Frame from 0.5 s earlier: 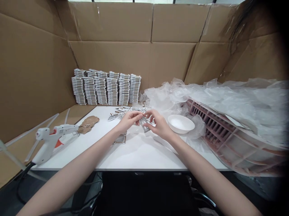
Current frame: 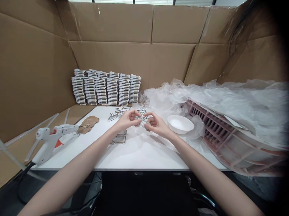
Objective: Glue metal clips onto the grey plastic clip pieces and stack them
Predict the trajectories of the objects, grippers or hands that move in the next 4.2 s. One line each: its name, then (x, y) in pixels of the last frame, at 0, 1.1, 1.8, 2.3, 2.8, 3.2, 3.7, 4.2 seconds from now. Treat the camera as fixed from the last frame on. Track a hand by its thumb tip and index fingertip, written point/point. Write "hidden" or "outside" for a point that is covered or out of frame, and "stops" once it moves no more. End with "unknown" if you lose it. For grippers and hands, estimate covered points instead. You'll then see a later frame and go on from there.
grey fish-shaped piece: (143, 121) (120, 127) (119, 130) stops
grey fish-shaped piece: hidden (134, 123) (135, 121) (133, 116) (134, 114) (143, 118) stops
left hand: (144, 121)/(141, 118) (119, 127)/(118, 126) (136, 123)/(134, 118) (137, 119)/(135, 114) (140, 115)/(138, 111) (142, 116)/(140, 115) (144, 117)/(142, 117) (145, 117)/(143, 117)
right hand: (144, 125)/(144, 117) (171, 121)/(173, 123) (173, 119)/(176, 121) (175, 115)/(174, 113) (170, 108)/(170, 108) (151, 116)/(153, 116) (147, 119)/(148, 121) (148, 118)/(149, 120)

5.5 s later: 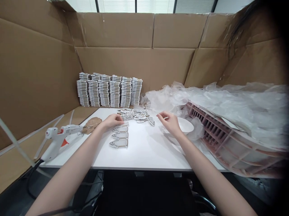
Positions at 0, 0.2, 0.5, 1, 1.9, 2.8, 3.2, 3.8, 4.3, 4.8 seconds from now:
grey fish-shaped piece: hidden hidden (126, 116) (127, 115) (147, 125) (145, 120) (146, 118) (123, 121) (123, 125) (122, 125)
left hand: (126, 124)/(123, 123) (125, 126)/(123, 125) (127, 120)/(125, 119) (128, 120)/(125, 116) (147, 120)/(147, 121) (145, 116)/(148, 117) (147, 119)/(147, 118) (126, 120)/(122, 118) (124, 122)/(123, 121) (118, 118)/(116, 114)
right hand: (158, 115)/(157, 118) (164, 112)/(162, 115) (172, 117)/(172, 118) (172, 122)/(175, 123) (149, 120)/(150, 121) (149, 118)/(152, 120) (147, 119)/(149, 120) (151, 120)/(150, 121) (167, 112)/(165, 113) (174, 127)/(172, 126)

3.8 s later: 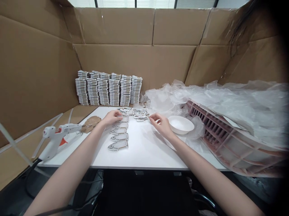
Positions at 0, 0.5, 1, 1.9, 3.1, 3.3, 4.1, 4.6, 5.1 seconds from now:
grey fish-shaped piece: hidden hidden (116, 114) (120, 109) (142, 123) (140, 126) (147, 119) (146, 124) (147, 121)
left hand: (125, 118)/(121, 117) (124, 121)/(123, 120) (118, 117)/(115, 113) (119, 106)/(119, 105) (144, 118)/(142, 115) (146, 118)/(144, 118) (145, 123)/(145, 119) (144, 118)/(146, 119) (145, 116)/(146, 117)
right hand: (150, 119)/(150, 120) (167, 110)/(165, 111) (174, 126)/(172, 125) (164, 111)/(163, 111) (146, 121)/(146, 122) (145, 122)/(145, 122) (149, 118)/(151, 118) (147, 120)/(151, 117) (148, 117)/(152, 119)

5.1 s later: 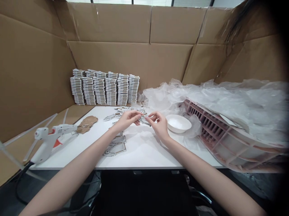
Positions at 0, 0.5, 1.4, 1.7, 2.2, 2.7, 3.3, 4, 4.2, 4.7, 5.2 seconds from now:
grey fish-shaped piece: (144, 120) (143, 117) (138, 116) (120, 117) (122, 120) stops
grey fish-shaped piece: (110, 118) (110, 118) (110, 118) (110, 117) (111, 117) (111, 116) (119, 108) (130, 111) (136, 115) (141, 117) (141, 118)
left hand: (143, 116)/(144, 116) (143, 115)/(144, 114) (136, 116)/(132, 115) (122, 116)/(117, 115) (121, 121)/(119, 120) (112, 119)/(110, 117) (123, 110)/(119, 106) (136, 114)/(134, 110) (142, 118)/(140, 113) (145, 122)/(145, 115) (145, 122)/(146, 115)
right hand: (146, 117)/(149, 118) (147, 114)/(150, 115) (144, 118)/(144, 113) (146, 118)/(144, 116) (149, 117)/(147, 116) (169, 117)/(170, 118) (171, 118)/(173, 119) (168, 108)/(170, 108) (157, 112)/(158, 110) (148, 115)/(148, 116) (146, 116)/(150, 114)

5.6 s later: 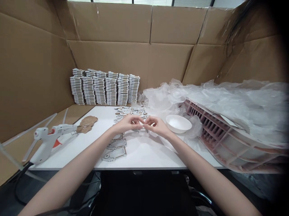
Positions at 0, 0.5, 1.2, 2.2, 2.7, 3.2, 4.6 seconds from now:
grey fish-shaped piece: (143, 125) (138, 149) stops
grey fish-shaped piece: hidden hidden (124, 113) (124, 113) (123, 109) (140, 114) (147, 118)
left hand: (144, 127)/(144, 125) (142, 150)/(139, 146) (122, 116)/(122, 116) (124, 115)/(124, 113) (120, 107)/(121, 109) (138, 111)/(137, 115) (143, 115)/(141, 120)
right hand: (143, 124)/(146, 124) (170, 112)/(170, 114) (172, 123)/(173, 123) (174, 115)/(175, 114) (175, 108)/(173, 105) (159, 116)/(155, 113) (153, 113)/(155, 114)

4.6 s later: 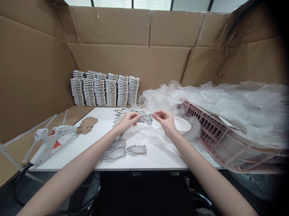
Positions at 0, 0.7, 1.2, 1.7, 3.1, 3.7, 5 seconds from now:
grey fish-shaped piece: (146, 119) (144, 119) (146, 119) (141, 127) (135, 142) stops
left hand: (142, 116)/(140, 121) (144, 117)/(142, 121) (144, 118)/(143, 121) (142, 128)/(141, 127) (122, 117)/(120, 117) (122, 117)/(120, 114) (127, 112)/(125, 111)
right hand: (152, 114)/(154, 115) (147, 117)/(149, 119) (147, 117)/(150, 114) (143, 126)/(143, 126) (166, 116)/(166, 117) (171, 117)/(174, 118) (180, 105)/(179, 110)

